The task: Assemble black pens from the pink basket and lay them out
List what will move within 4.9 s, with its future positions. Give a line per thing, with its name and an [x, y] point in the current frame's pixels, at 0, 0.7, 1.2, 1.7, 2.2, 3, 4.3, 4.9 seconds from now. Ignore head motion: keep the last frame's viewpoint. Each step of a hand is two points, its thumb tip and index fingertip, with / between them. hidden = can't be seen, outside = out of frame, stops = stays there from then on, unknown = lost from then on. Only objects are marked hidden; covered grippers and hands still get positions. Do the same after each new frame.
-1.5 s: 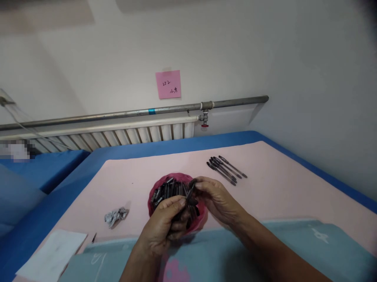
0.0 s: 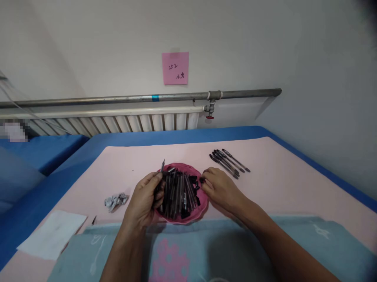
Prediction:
black pen with clear barrel: [159, 185] [151, 182] [155, 184] [156, 187] [174, 190] [177, 191] [161, 191] [171, 183]
black rubber pen grip: hidden hidden hidden hidden [194, 162] [186, 174] hidden [161, 171]
left hand: [165, 173]/[163, 179] [157, 170]/[158, 171] [160, 171]/[160, 172] [156, 171]/[158, 170] [180, 183]/[182, 182] [184, 183]/[185, 186] [169, 175]/[167, 181] [171, 176]/[171, 173]
right hand: [205, 182]/[203, 186] [194, 198]/[188, 201] [188, 210]/[187, 217] [187, 204]/[176, 209] [195, 162]/[195, 158] [190, 169]/[191, 168] [199, 187]/[194, 186] [192, 185]/[190, 186]

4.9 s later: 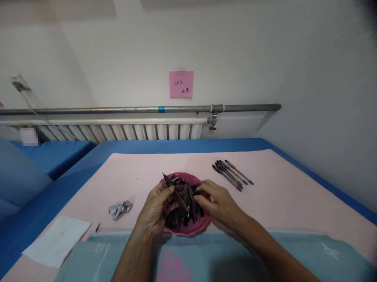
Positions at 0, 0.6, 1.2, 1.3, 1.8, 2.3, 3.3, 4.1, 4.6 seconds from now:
black pen with clear barrel: [176, 193] [175, 190] [175, 191] [175, 191] [174, 192] [173, 193] [175, 190] [144, 188] [146, 188]
black rubber pen grip: [167, 180] [163, 178] [166, 178] [166, 178] [164, 179] [162, 180] [164, 179] [142, 172] [145, 173]
left hand: [177, 186]/[176, 182] [173, 182]/[170, 182] [175, 183]/[172, 182] [175, 184]/[173, 184] [173, 182]/[170, 183] [172, 182]/[169, 184] [174, 182]/[170, 184] [147, 174]/[146, 176] [148, 174]/[149, 176]
right hand: [197, 195]/[194, 196] [189, 206]/[189, 212] [188, 207]/[188, 213] [188, 208]/[187, 211] [190, 208]/[188, 207] [190, 205]/[185, 198] [190, 203]/[187, 200] [199, 182]/[196, 182] [175, 199]/[166, 202]

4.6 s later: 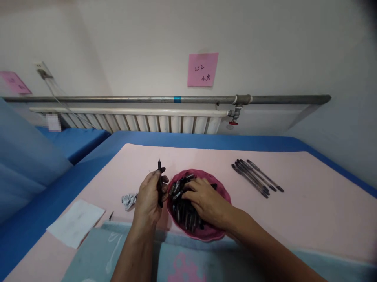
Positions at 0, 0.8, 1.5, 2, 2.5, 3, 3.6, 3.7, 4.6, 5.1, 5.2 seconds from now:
black pen with clear barrel: [160, 185] [158, 185] [161, 186] [163, 186] [165, 186] [166, 187] [166, 188] [166, 187] [199, 195] [200, 199] [200, 199]
black rubber pen grip: [160, 168] [158, 167] [162, 167] [164, 167] [166, 167] [167, 168] [168, 169] [168, 168] hidden hidden hidden
left hand: [163, 170]/[163, 171] [161, 170]/[162, 173] [165, 171]/[166, 172] [168, 172]/[168, 173] [170, 172]/[169, 173] [171, 173]/[170, 174] [172, 173]/[172, 176] [172, 173]/[172, 176] [203, 196]/[203, 201] [203, 200]/[203, 207] [203, 200]/[201, 209]
right hand: [190, 198]/[180, 200] [192, 191]/[184, 189] [208, 188]/[199, 187] [209, 191]/[199, 194] [207, 189]/[194, 185] [205, 187]/[200, 189] [196, 182]/[196, 186] [196, 181]/[195, 185] [218, 185]/[215, 184] [216, 192]/[213, 191] [216, 193]/[212, 191]

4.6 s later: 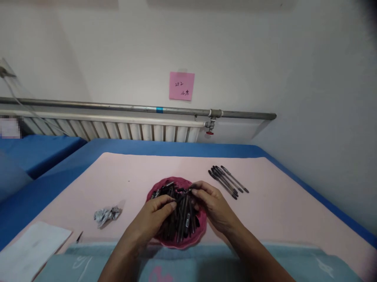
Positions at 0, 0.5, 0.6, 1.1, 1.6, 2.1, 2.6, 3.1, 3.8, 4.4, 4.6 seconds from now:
black pen with clear barrel: [175, 201] [176, 205] [176, 206] [176, 207] [175, 207] [174, 206] [174, 207] [169, 207] [160, 205] stops
left hand: [178, 202]/[179, 207] [178, 206]/[179, 213] [179, 206]/[177, 215] [180, 204]/[175, 215] [180, 202]/[174, 213] [180, 202]/[174, 212] [179, 204]/[176, 213] [174, 201]/[173, 211] [168, 196]/[165, 204] stops
right hand: [192, 190]/[190, 190] [190, 198]/[187, 197] [190, 198]/[187, 196] [185, 195]/[187, 201] [184, 194]/[184, 197] [184, 194]/[186, 197] [184, 196]/[184, 194] [188, 197]/[185, 197] [192, 224]/[185, 222] [186, 223]/[182, 229] [186, 222]/[179, 224]

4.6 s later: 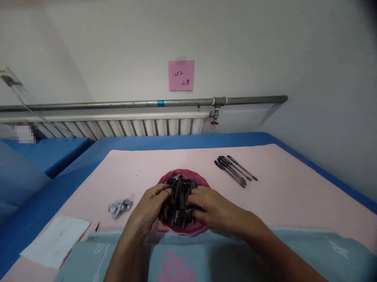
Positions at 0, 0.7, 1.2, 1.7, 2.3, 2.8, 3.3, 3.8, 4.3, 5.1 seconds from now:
black pen with clear barrel: [167, 196] [182, 198] [181, 196] [209, 172] [225, 174] [229, 176] stops
clear and black pen cap: hidden [199, 174] [190, 182] [212, 157] [216, 166] hidden hidden hidden hidden hidden
clear pen barrel: hidden hidden hidden hidden hidden hidden hidden [184, 190] [172, 186] [189, 190]
thin black ink refill: hidden hidden hidden hidden hidden hidden hidden hidden [203, 167] [218, 165]
left hand: [175, 187]/[173, 194] [186, 194]/[189, 191] [182, 190]/[187, 192] [178, 182]/[183, 188] [171, 183]/[173, 188] [180, 196]/[183, 196] [187, 206]/[184, 197] [181, 196]/[179, 197] [177, 186]/[174, 185] [186, 199]/[191, 196]
right hand: [195, 211]/[188, 213] [197, 180]/[198, 177] [188, 189]/[188, 185] [211, 168]/[208, 164] [223, 168]/[220, 166] [208, 180]/[205, 181] [195, 198]/[198, 194] [197, 197]/[197, 193] [201, 175]/[201, 180] [216, 166]/[218, 167]

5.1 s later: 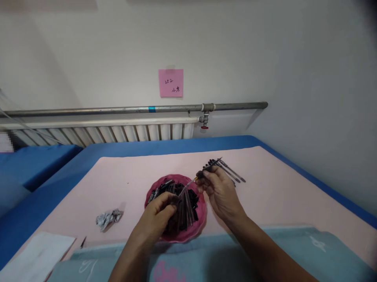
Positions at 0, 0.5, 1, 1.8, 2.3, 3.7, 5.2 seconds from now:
clear pen barrel: [180, 196] [170, 193] [164, 192] [155, 189] [157, 189] [157, 190] [154, 192]
left hand: [177, 205]/[182, 201] [173, 195]/[174, 189] [167, 191]/[166, 188] [166, 188]/[161, 185] [167, 188]/[162, 186] [167, 189]/[162, 188] [156, 182]/[160, 195]
right hand: [204, 171]/[206, 171] [198, 185]/[193, 186] [198, 195]/[191, 193] [180, 196]/[176, 194] [178, 198]/[177, 197] [177, 202]/[176, 204] [194, 190]/[189, 190]

